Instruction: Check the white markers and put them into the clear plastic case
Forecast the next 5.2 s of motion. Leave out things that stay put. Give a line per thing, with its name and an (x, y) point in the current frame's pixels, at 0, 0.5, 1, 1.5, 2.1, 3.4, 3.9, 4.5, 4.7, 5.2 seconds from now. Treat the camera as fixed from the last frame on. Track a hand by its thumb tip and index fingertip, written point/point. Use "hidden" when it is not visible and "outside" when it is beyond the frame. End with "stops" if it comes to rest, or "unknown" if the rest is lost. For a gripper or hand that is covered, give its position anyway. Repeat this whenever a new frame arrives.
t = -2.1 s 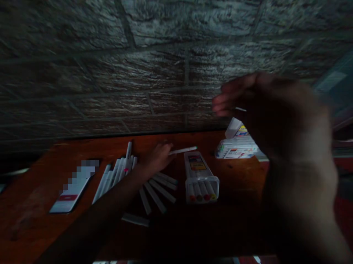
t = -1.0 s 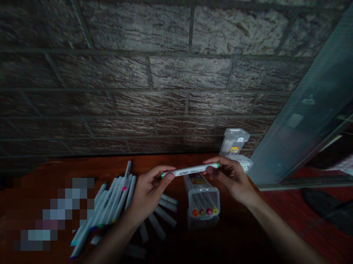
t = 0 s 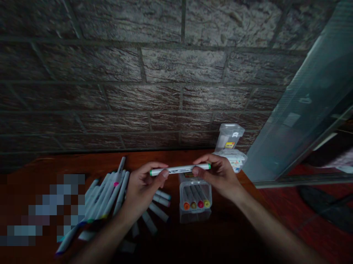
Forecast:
white marker with green ends: (180, 169) (180, 170) (182, 168) (180, 163) (179, 160) (181, 166) (178, 163) (177, 161) (178, 161) (180, 163)
left hand: (168, 170)/(168, 167) (169, 171)/(168, 170) (168, 170)/(169, 166) (162, 165)/(165, 160) (153, 161)/(162, 155) (168, 169)/(168, 165) (162, 164)/(166, 159) (154, 160)/(162, 156) (154, 161)/(162, 156) (167, 166)/(167, 163)
right hand: (193, 169)/(193, 165) (192, 169)/(192, 165) (193, 167)/(193, 162) (197, 160)/(196, 157) (202, 155)/(195, 152) (192, 166)/(193, 162) (197, 159)/(194, 157) (201, 155)/(193, 154) (201, 154)/(193, 153) (195, 162)/(194, 159)

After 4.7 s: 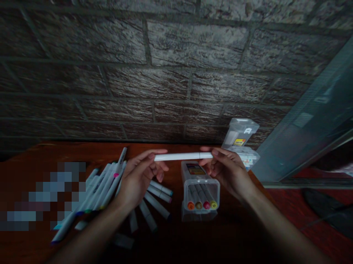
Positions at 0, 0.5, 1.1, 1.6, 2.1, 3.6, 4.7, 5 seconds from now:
white marker with green ends: (183, 156) (185, 159) (186, 164) (185, 161) (184, 158) (186, 157) (186, 161) (186, 160)
left hand: (156, 154)/(166, 150) (171, 161)/(171, 157) (174, 167)/(173, 163) (170, 162)/(170, 156) (164, 158)/(167, 153) (166, 159)/(168, 154) (172, 165)/(170, 160) (170, 162)/(171, 159)
right hand: (211, 150)/(201, 148) (203, 158)/(202, 155) (197, 164)/(204, 162) (200, 161)/(202, 159) (205, 158)/(202, 155) (205, 157)/(204, 156) (199, 163)/(201, 158) (201, 161)/(202, 157)

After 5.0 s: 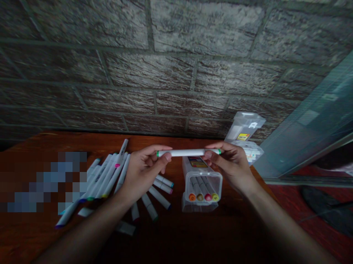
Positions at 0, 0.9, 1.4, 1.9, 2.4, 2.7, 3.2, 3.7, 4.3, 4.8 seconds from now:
left hand: (172, 154)/(173, 151) (161, 148)/(168, 142) (158, 146)/(167, 141) (162, 146)/(167, 142) (174, 154)/(171, 150) (177, 157)/(172, 153) (174, 154)/(172, 150) (165, 148)/(168, 144) (160, 146)/(166, 143) (157, 145)/(166, 141)
right hand: (205, 154)/(205, 149) (215, 145)/(207, 142) (218, 144)/(208, 140) (211, 146)/(207, 142) (204, 153)/(207, 149) (201, 157)/(208, 152) (202, 156)/(207, 152) (209, 148)/(207, 146) (212, 146)/(206, 144) (216, 144)/(207, 141)

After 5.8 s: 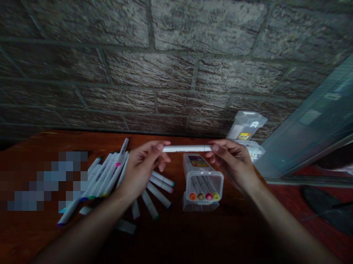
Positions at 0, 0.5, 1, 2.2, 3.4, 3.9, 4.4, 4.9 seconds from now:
left hand: (164, 145)/(170, 142) (177, 157)/(172, 152) (178, 156)/(172, 152) (163, 144)/(169, 142) (157, 144)/(168, 142) (167, 147)/(171, 144) (177, 156)/(174, 152) (175, 154)/(173, 149)
right hand: (212, 147)/(209, 145) (204, 155)/(209, 151) (204, 153)/(209, 151) (212, 145)/(209, 150) (217, 142)/(209, 142) (214, 143)/(210, 151) (202, 155)/(211, 154) (202, 154)/(204, 149)

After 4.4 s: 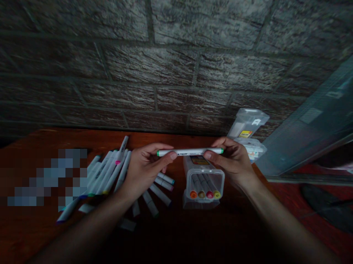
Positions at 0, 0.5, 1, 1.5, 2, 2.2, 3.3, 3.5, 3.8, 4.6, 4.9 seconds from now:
white marker with green ends: (190, 152) (189, 151) (190, 152) (189, 150) (188, 148) (188, 146) (187, 142) (186, 142) (183, 142) (209, 141) (203, 135)
left hand: (177, 154)/(174, 149) (176, 152)/(174, 147) (179, 155)/(175, 150) (175, 150)/(174, 146) (170, 147)/(170, 143) (167, 145)/(169, 141) (159, 141)/(167, 136) (159, 140)/(166, 135) (166, 142)/(167, 135) (212, 145)/(220, 131) (203, 134)/(204, 124)
right hand: (203, 153)/(212, 151) (204, 152)/(206, 146) (203, 153)/(206, 150) (205, 149)/(206, 147) (208, 148)/(208, 146) (211, 145)/(209, 142) (219, 139)/(210, 135) (216, 140)/(209, 136) (205, 149)/(204, 141) (207, 149)/(206, 141) (208, 147)/(207, 139)

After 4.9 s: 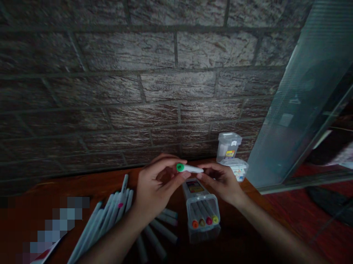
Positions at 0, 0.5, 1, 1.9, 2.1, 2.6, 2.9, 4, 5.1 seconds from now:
white marker with green ends: (191, 169) (171, 156) (184, 171) (184, 171) (184, 170) (183, 170) (181, 150) (186, 179) (183, 158)
left hand: (188, 172)/(187, 165) (169, 156)/(162, 150) (186, 182)/(185, 174) (185, 181)/(184, 172) (184, 181)/(185, 173) (184, 178)/(182, 172) (170, 159)/(165, 151) (182, 173)/(186, 170) (171, 162)/(166, 159)
right hand: (197, 176)/(196, 168) (183, 160)/(179, 155) (180, 168)/(175, 162) (182, 165)/(178, 161) (182, 165)/(178, 161) (183, 164)/(180, 159) (195, 153)/(194, 146) (185, 189)/(183, 184) (202, 159)/(195, 155)

